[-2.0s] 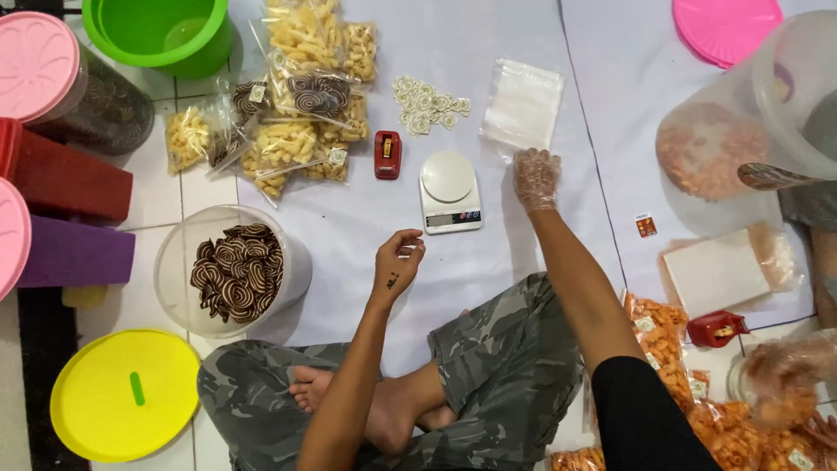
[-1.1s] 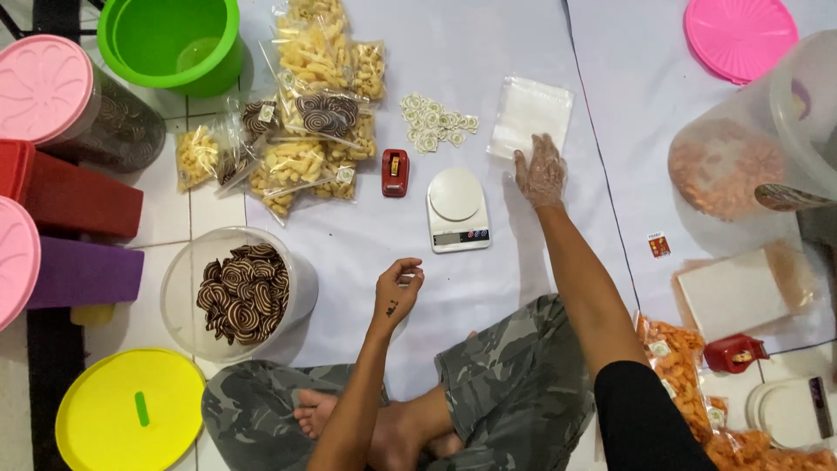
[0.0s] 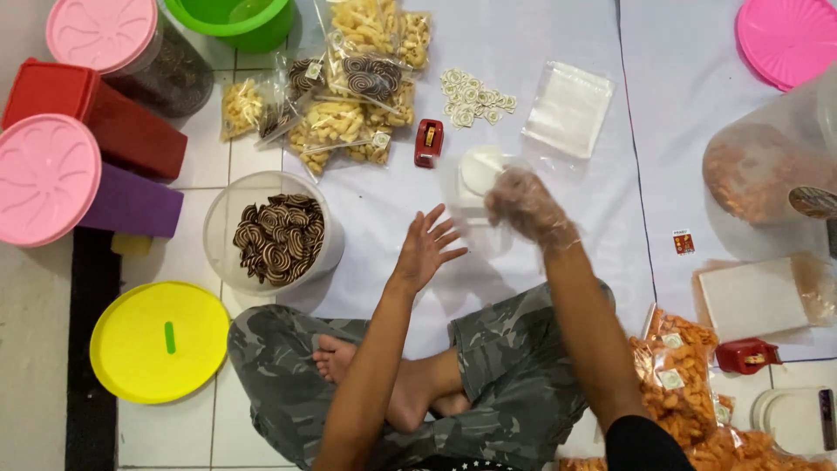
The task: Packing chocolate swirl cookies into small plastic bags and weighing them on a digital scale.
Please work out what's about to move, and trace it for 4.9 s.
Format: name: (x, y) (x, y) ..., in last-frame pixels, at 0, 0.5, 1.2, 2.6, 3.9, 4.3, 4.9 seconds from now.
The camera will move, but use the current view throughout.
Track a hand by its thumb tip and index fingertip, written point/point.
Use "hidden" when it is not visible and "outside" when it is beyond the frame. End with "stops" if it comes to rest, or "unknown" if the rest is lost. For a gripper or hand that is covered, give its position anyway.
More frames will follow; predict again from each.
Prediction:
clear plastic bag: (481, 186) (444, 227) (434, 243) (398, 257) (571, 190) (568, 195) (425, 237)
left hand: (421, 210)/(442, 206) (409, 230)/(412, 233) (457, 264)/(429, 228) (374, 251)/(370, 248) (486, 247)/(483, 210) (488, 254)/(481, 213) (392, 254)/(397, 242)
right hand: (495, 191)/(500, 191) (495, 205)/(490, 206) (430, 230)/(434, 236) (411, 253)/(409, 247) (596, 235)/(596, 196) (592, 231)/(592, 190) (451, 246)/(416, 201)

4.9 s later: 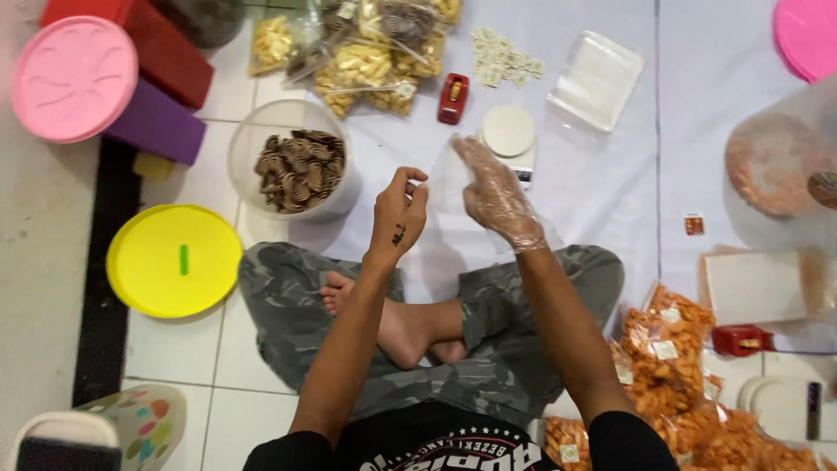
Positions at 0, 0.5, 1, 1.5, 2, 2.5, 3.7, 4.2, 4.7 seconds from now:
clear plastic bag: (454, 177) (301, 150) (196, 137) (245, 143) (243, 143) (238, 143) (434, 137) (433, 136) (433, 129)
small paper label: hidden hidden hidden hidden hidden hidden (502, 90) (505, 59) (440, 142)
left hand: (420, 189)/(425, 181) (308, 201)/(307, 191) (195, 173)/(176, 165) (260, 163)/(257, 147) (271, 162)/(269, 145) (262, 164)/(261, 147) (430, 154)/(424, 136) (428, 149)/(413, 125) (433, 156)/(417, 124)
right hand: (478, 188)/(451, 139) (365, 195)/(317, 154) (312, 124)/(301, 113) (278, 203)/(295, 184) (315, 158)/(304, 132) (315, 160)/(305, 143) (491, 103)/(503, 89) (508, 62)/(508, 61) (438, 142)/(444, 144)

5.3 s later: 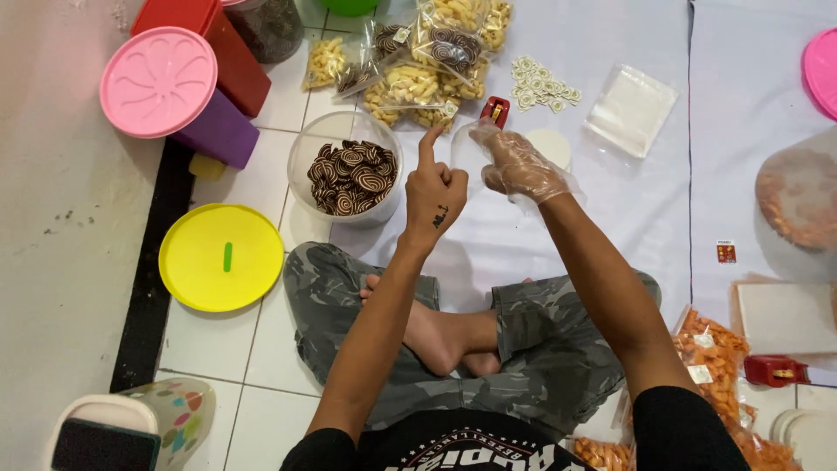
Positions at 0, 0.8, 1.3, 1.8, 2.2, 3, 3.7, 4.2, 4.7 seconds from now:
clear plastic bag: (464, 157) (434, 191) (321, 149) (343, 154) (365, 167) (307, 156) (298, 150) (305, 160) (332, 161)
small paper label: (466, 185) (441, 229) (392, 212) (342, 194) (355, 200) (315, 190) (308, 187) (314, 194) (328, 192)
left hand: (451, 175)/(441, 130) (415, 180)/(410, 160) (304, 134)/(296, 94) (325, 148)/(319, 113) (347, 141)/(348, 119) (270, 135)/(262, 102) (260, 138)/(247, 102) (270, 145)/(260, 112) (290, 143)/(279, 113)
right hand: (494, 171)/(467, 128) (462, 179)/(419, 152) (353, 206)/(338, 167) (368, 169)/(365, 168) (372, 132)/(353, 102) (352, 208)/(324, 150) (337, 188)/(333, 173) (337, 169)/(336, 165) (371, 147)/(361, 141)

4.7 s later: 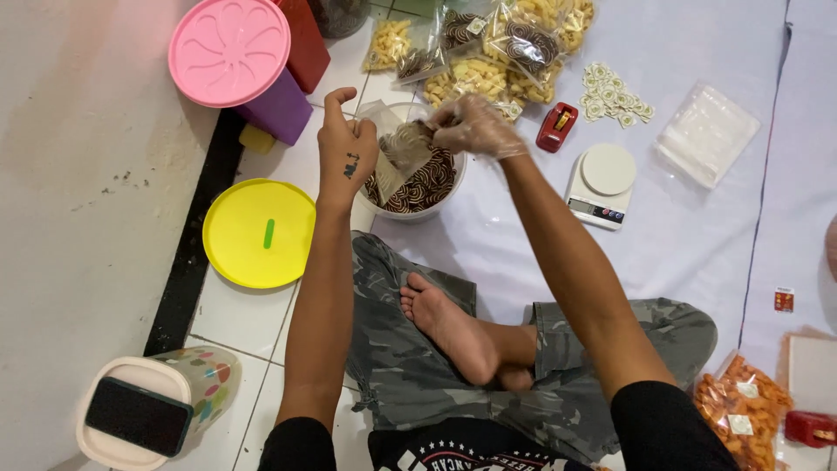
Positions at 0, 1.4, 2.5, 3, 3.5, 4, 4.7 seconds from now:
clear plastic bag: (398, 150) (402, 162) (394, 155) (393, 153) (378, 149) (385, 151) (432, 147)
left hand: (360, 127)/(352, 94) (379, 107)/(384, 124) (359, 117)/(370, 115) (355, 119)/(365, 115) (330, 111)/(341, 106) (341, 117)/(349, 111) (417, 117)/(431, 96)
right hand: (436, 140)/(426, 132) (406, 137)/(394, 118) (436, 109)/(438, 112) (409, 92)/(399, 87) (412, 179)/(420, 167) (427, 125)/(418, 120) (428, 110)/(441, 122)

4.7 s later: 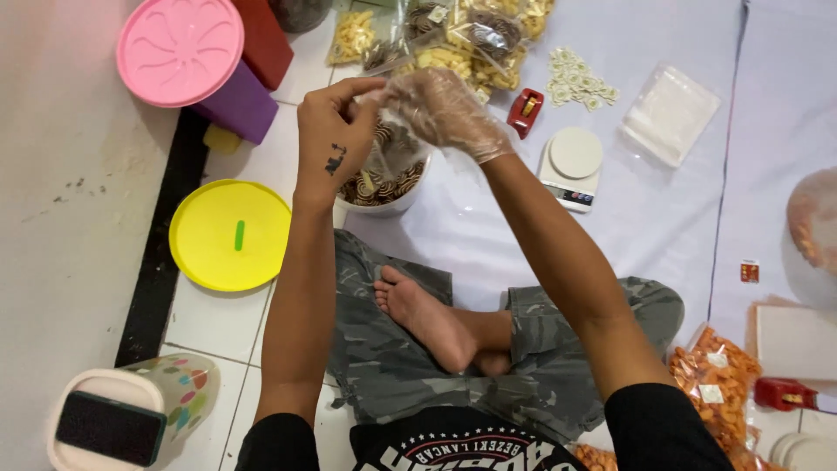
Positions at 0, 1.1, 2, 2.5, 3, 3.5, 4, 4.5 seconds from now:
clear plastic bag: (390, 137) (575, 146) (611, 166) (611, 178) (613, 180) (591, 174) (584, 157) (591, 153)
left hand: (370, 106)/(383, 84) (508, 156)/(537, 153) (538, 186)/(540, 151) (565, 153)/(563, 126) (565, 163)/(559, 148) (618, 146)/(605, 137) (622, 101)/(590, 115) (647, 46)/(606, 85)
right hand: (384, 100)/(399, 112) (575, 184)/(584, 164) (650, 152)/(619, 153) (636, 164)/(616, 164) (646, 164)/(619, 167) (663, 170)/(636, 136) (516, 208)/(572, 197) (619, 188)/(617, 191)

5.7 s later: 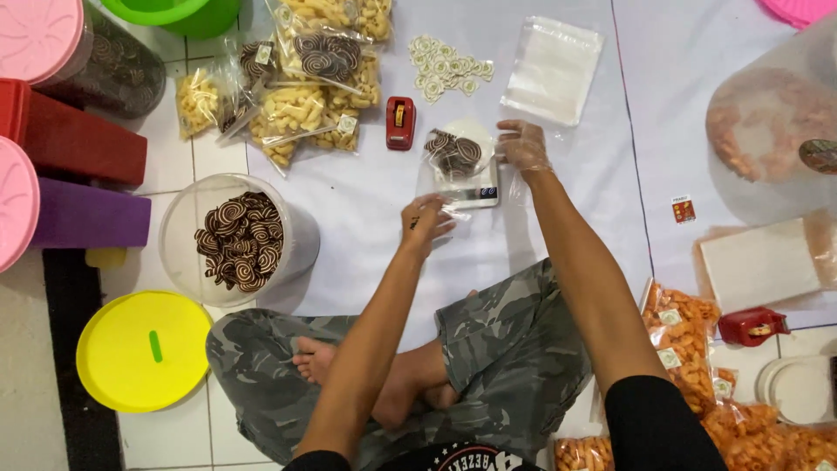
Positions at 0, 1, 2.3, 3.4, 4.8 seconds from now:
clear plastic bag: (456, 164) (461, 163) (462, 163) (320, 244) (181, 255)
left hand: (442, 199)/(436, 197) (457, 214)/(446, 214) (474, 225)/(461, 224) (291, 228)/(268, 256) (118, 255)/(111, 233)
right hand: (501, 148)/(499, 125) (487, 134)/(504, 129) (510, 215)/(507, 170) (311, 227)/(321, 243) (244, 226)/(262, 222)

